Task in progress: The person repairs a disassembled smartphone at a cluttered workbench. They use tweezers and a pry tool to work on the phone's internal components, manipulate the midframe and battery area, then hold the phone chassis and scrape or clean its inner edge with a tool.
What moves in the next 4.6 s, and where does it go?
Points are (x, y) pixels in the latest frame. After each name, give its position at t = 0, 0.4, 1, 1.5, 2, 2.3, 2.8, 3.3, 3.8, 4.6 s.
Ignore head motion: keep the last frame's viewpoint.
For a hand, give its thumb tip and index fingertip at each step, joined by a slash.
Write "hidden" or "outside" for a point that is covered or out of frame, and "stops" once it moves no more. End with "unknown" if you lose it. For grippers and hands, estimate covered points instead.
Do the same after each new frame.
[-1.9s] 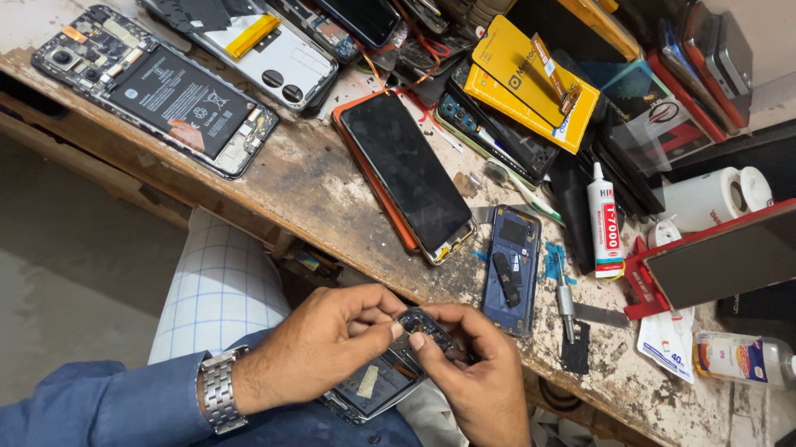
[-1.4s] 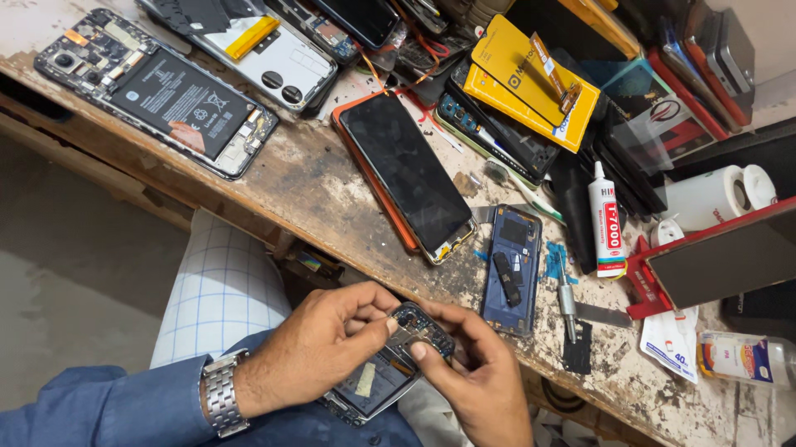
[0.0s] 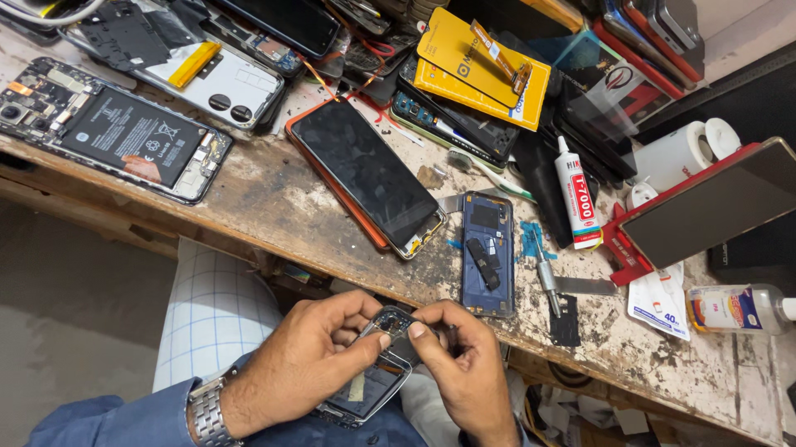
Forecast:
disassembled smartphone chassis: (377, 366) (370, 359) (377, 342) (392, 307) (411, 274) (410, 270) (416, 302) (416, 354) (404, 354) (361, 389)
black tweezers: (453, 341) (466, 336) (477, 324) (482, 325) (478, 325) (478, 328) (514, 310) (480, 307) (446, 304) (452, 431)
left hand: (386, 342)/(384, 337) (379, 329)/(381, 324) (386, 306)/(391, 296) (394, 265)/(396, 221) (418, 329)/(413, 229) (415, 321)/(427, 232) (391, 241)/(418, 228) (404, 370)/(431, 336) (401, 360)/(416, 341) (367, 375)/(377, 357)
right hand: (413, 329)/(410, 329) (431, 323)/(412, 314) (439, 309)/(425, 296) (432, 303)/(429, 312) (441, 286)/(438, 297) (439, 286)/(436, 296) (469, 285)/(456, 291) (441, 322)/(408, 311) (416, 330)/(383, 329) (396, 385)/(405, 379)

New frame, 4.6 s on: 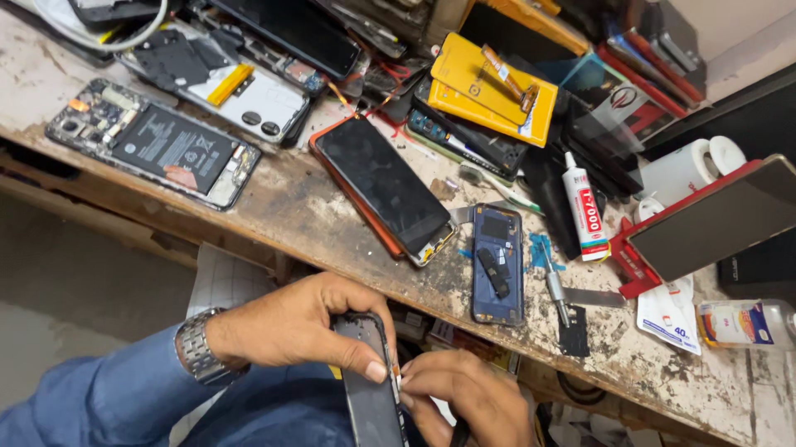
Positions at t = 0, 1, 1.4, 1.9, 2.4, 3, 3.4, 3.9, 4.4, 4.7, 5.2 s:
left hand: (378, 377)/(388, 360) (397, 381)/(405, 366) (394, 380)/(405, 366) (390, 382)/(399, 367) (387, 379)/(398, 362) (386, 382)/(397, 365) stops
right hand: (405, 389)/(414, 382) (417, 395)/(420, 386) (413, 394)/(420, 385) (417, 399)/(421, 386) (416, 405)/(416, 384) (413, 400)/(416, 383) (411, 403)/(416, 384) (410, 402)/(412, 384) (409, 399)/(417, 386) (409, 393)/(416, 384) (410, 403)/(413, 391)

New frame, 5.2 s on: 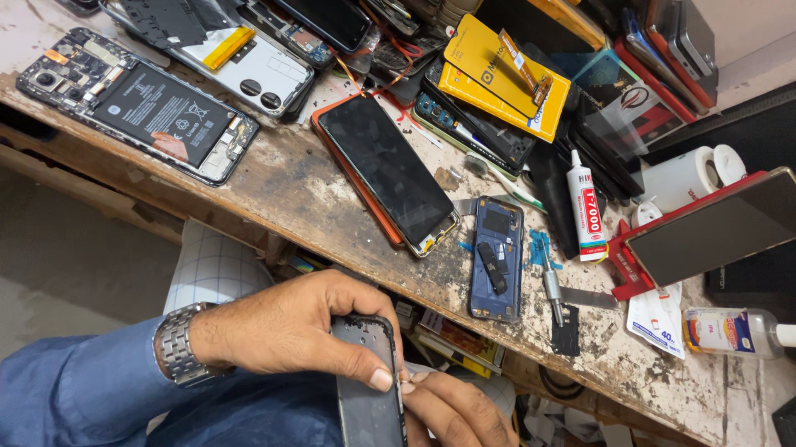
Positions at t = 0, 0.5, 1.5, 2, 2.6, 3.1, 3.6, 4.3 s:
right hand: (402, 400)/(408, 389) (400, 398)/(407, 388) (400, 392)/(419, 392) (396, 392)/(404, 391) (390, 395)/(411, 396) (390, 399)/(398, 390) (446, 357)/(467, 354) (410, 402)/(400, 381)

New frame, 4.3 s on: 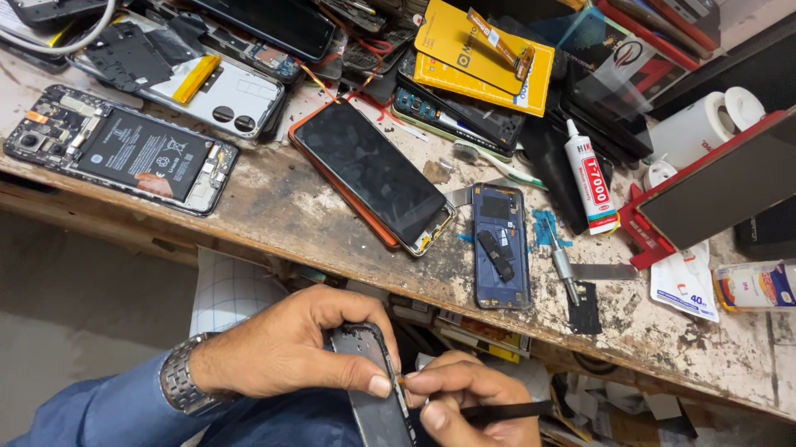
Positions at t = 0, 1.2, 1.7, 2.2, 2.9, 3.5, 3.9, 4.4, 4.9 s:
disassembled smartphone chassis: (376, 396) (378, 401) (378, 406) (381, 407) (383, 409) (383, 410) (381, 410) (377, 413) (373, 407)
black tweezers: (498, 412) (495, 412) (493, 401) (486, 393) (484, 380) (474, 372) (463, 377) (439, 387) (442, 374)
left hand: (383, 390)/(391, 371) (387, 393)/(396, 375) (389, 398)/(398, 379) (392, 396)/(400, 376) (396, 401)/(402, 380) (395, 403)/(403, 383) (391, 397)/(400, 379) (385, 401)/(391, 380) (369, 393)/(374, 373)
right hand: (431, 405)/(418, 384) (417, 403)/(418, 388) (421, 413)/(421, 391) (421, 411)/(423, 386) (422, 413)/(431, 385) (416, 406)/(426, 378) (421, 402)/(427, 374) (400, 414)/(413, 380) (408, 394)/(408, 376)

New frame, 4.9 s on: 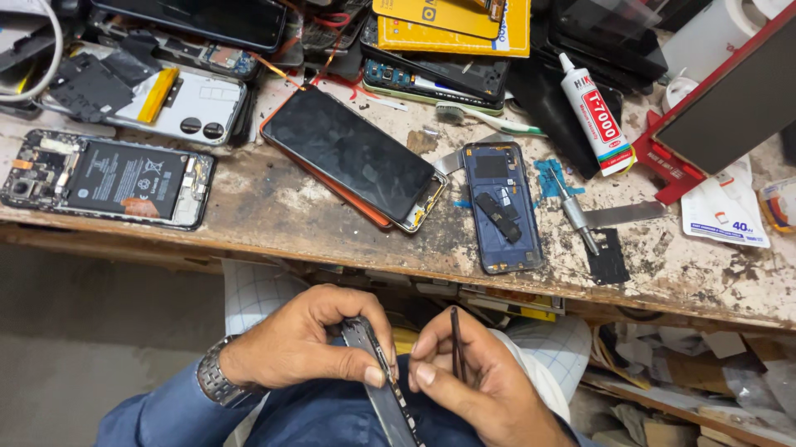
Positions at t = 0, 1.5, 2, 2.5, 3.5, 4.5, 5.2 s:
disassembled smartphone chassis: (384, 390) (382, 380) (389, 379) (388, 378) (393, 376) stops
black tweezers: (456, 348) (511, 379) (526, 388) (504, 401) (481, 407) (446, 404) (494, 356)
left hand: (378, 377)/(382, 357) (375, 362)/(376, 343) (382, 364)/(386, 344) (384, 366)/(388, 347) (389, 366)/(392, 346) (391, 365)/(394, 346) (394, 369)/(397, 351)
right hand: (424, 372)/(423, 354) (594, 346)/(486, 345) (468, 384)/(479, 364) (448, 396)/(468, 376) (448, 402)/(476, 387) (452, 414)/(461, 402) (462, 371)/(461, 353)

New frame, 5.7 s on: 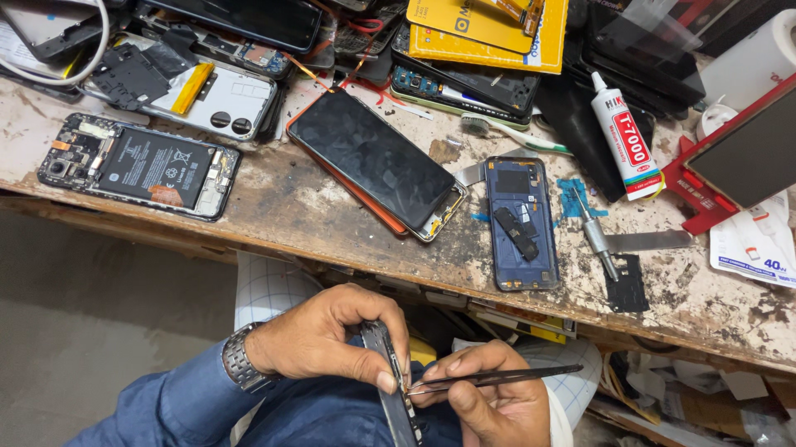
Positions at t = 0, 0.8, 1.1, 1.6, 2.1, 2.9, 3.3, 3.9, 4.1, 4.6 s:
black tweezers: (495, 377) (479, 347) (478, 345) (465, 339) (485, 343) (471, 350) (484, 360) (498, 392) (528, 400) (524, 416)
left hand: (390, 385)/(395, 364) (393, 386)/(400, 368) (393, 388)/(401, 368) (393, 392)/(403, 372) (394, 391)/(404, 371) (405, 391)/(413, 372) (410, 392)/(420, 372) (409, 391)/(419, 371) (408, 388)/(415, 369) (389, 378)/(394, 359)
right hand: (459, 388)/(458, 370) (448, 359)/(445, 361) (445, 360)/(445, 361) (435, 358)/(439, 361) (451, 363)/(457, 369) (433, 407)/(441, 396) (445, 409)/(462, 397) (448, 401)/(450, 383) (568, 388)/(507, 366) (486, 399)/(477, 385)

